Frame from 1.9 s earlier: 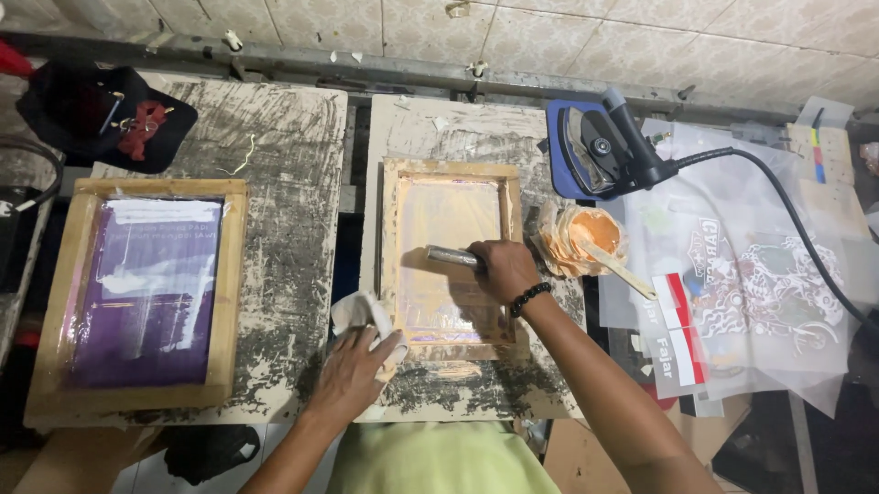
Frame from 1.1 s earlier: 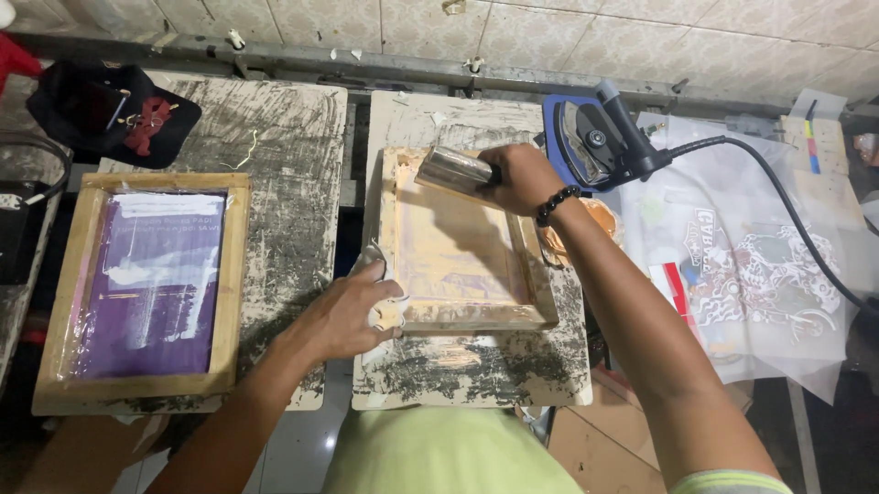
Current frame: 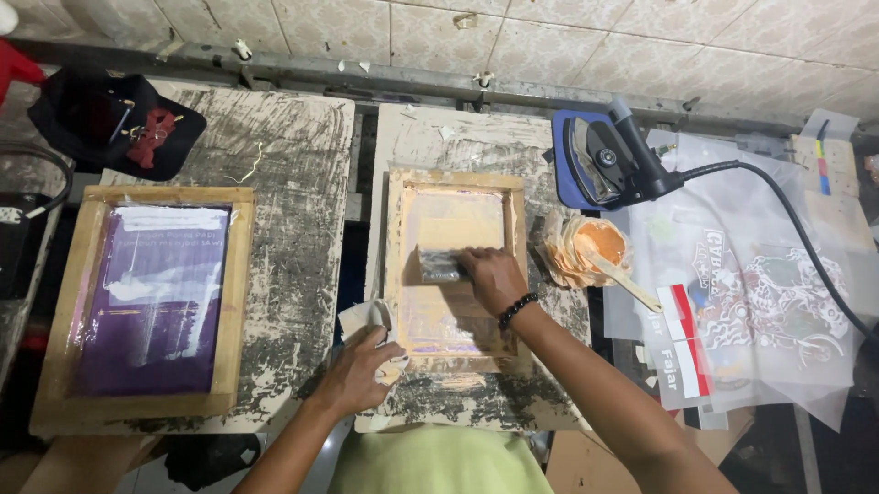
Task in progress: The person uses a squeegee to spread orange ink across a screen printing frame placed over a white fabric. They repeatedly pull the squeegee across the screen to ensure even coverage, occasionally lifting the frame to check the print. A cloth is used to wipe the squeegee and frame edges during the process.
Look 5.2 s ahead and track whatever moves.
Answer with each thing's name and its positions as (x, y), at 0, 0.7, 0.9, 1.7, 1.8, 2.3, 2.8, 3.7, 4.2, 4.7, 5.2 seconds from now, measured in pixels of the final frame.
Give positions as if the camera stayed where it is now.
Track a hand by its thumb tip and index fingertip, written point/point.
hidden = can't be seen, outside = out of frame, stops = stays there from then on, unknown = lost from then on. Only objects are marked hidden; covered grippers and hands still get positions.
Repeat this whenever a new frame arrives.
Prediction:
metal-handled squeegee: (456, 266) (453, 259) (449, 297) (498, 279) (499, 282) (500, 284) (507, 279) (513, 275) (505, 284) (479, 207) (456, 243)
ink-stained white cloth: (369, 332) (370, 330) (371, 331) (370, 333) (370, 333) (375, 333) (380, 343) (388, 351) (376, 338) (375, 346) (376, 347)
left hand: (383, 382)/(399, 357) (384, 385)/(399, 356) (382, 385)/(399, 357) (385, 388)/(397, 356) (386, 387)/(393, 358) (404, 382)/(400, 357) (404, 380)/(398, 351) (410, 384)/(406, 348) stops
right hand: (460, 269)/(453, 254) (473, 262)/(459, 262) (469, 307)/(455, 295) (500, 289)/(525, 258) (501, 288)/(519, 279) (506, 298)/(528, 279) (513, 292)/(534, 271) (517, 289)/(537, 273) (511, 300)/(533, 280) (495, 225)/(493, 210) (463, 254)/(454, 229)

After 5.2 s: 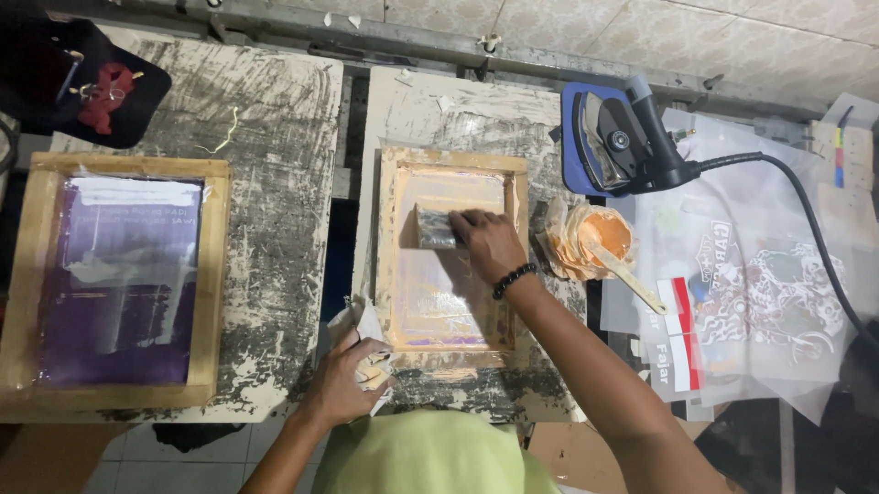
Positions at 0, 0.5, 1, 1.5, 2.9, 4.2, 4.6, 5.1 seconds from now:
metal-handled squeegee: (452, 229) (458, 195) (453, 287) (450, 258) (459, 223) (447, 266) (458, 200) (450, 292)
right hand: (459, 242)/(451, 215) (473, 192)/(463, 190) (468, 296)/(456, 280) (460, 269)/(450, 243) (485, 217)/(467, 218) (468, 265)/(449, 255) (477, 200)/(464, 194) (466, 298)/(456, 285)

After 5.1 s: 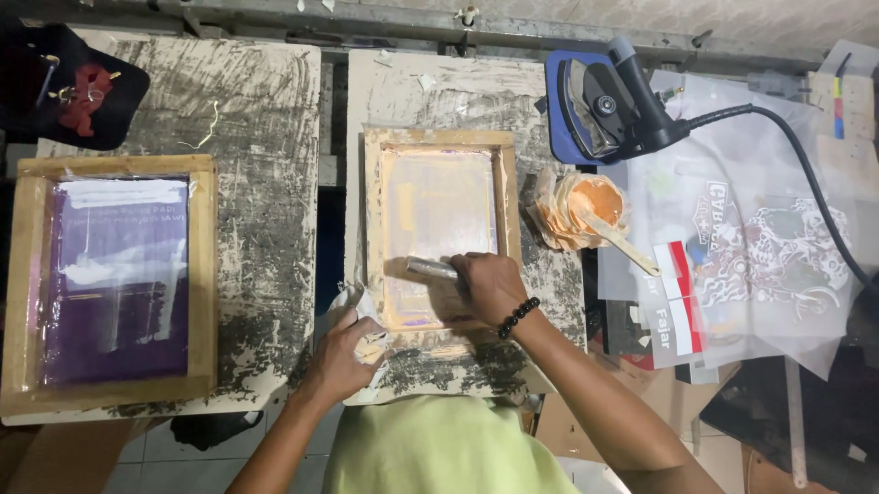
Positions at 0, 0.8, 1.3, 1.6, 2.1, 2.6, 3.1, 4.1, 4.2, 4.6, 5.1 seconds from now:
metal-handled squeegee: (442, 270) (447, 183) (431, 250) (454, 248) (442, 235) (446, 214) (456, 254) (451, 208) (452, 198) (449, 180) (457, 197)
right hand: (459, 275)/(448, 264) (467, 197)/(464, 189) (452, 250)/(449, 250) (474, 251)/(462, 241) (464, 243)/(452, 231) (466, 221)/(460, 215) (476, 275)/(470, 255) (459, 224)/(460, 205) (458, 215)/(458, 191) (460, 201)/(460, 181) (472, 224)/(467, 198)

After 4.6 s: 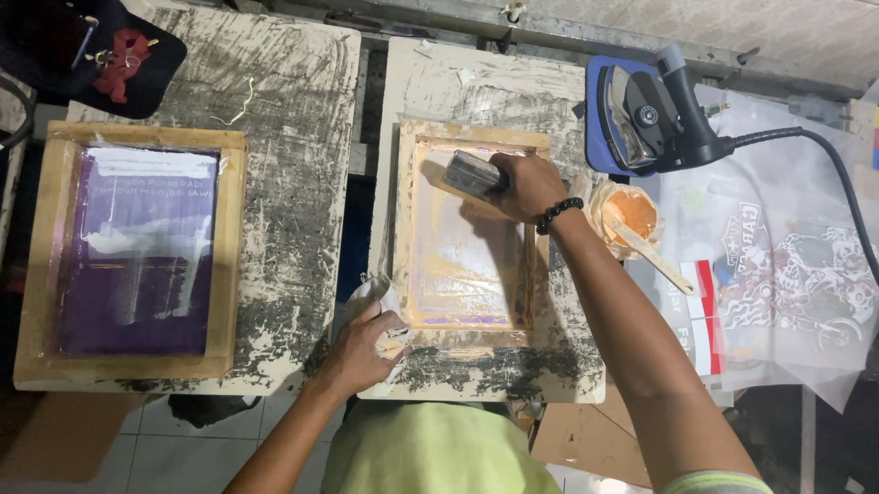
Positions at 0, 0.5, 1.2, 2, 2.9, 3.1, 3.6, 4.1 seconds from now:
metal-handled squeegee: (481, 177) (489, 196) (467, 267) (468, 176) (471, 194) (468, 210) (476, 169) (461, 256)
right hand: (490, 199)/(491, 179) (502, 224)/(500, 197) (469, 281)/(458, 254) (474, 186)/(465, 153) (478, 194)/(478, 195) (472, 214)/(471, 216) (492, 177)/(488, 172) (482, 262)/(479, 262)

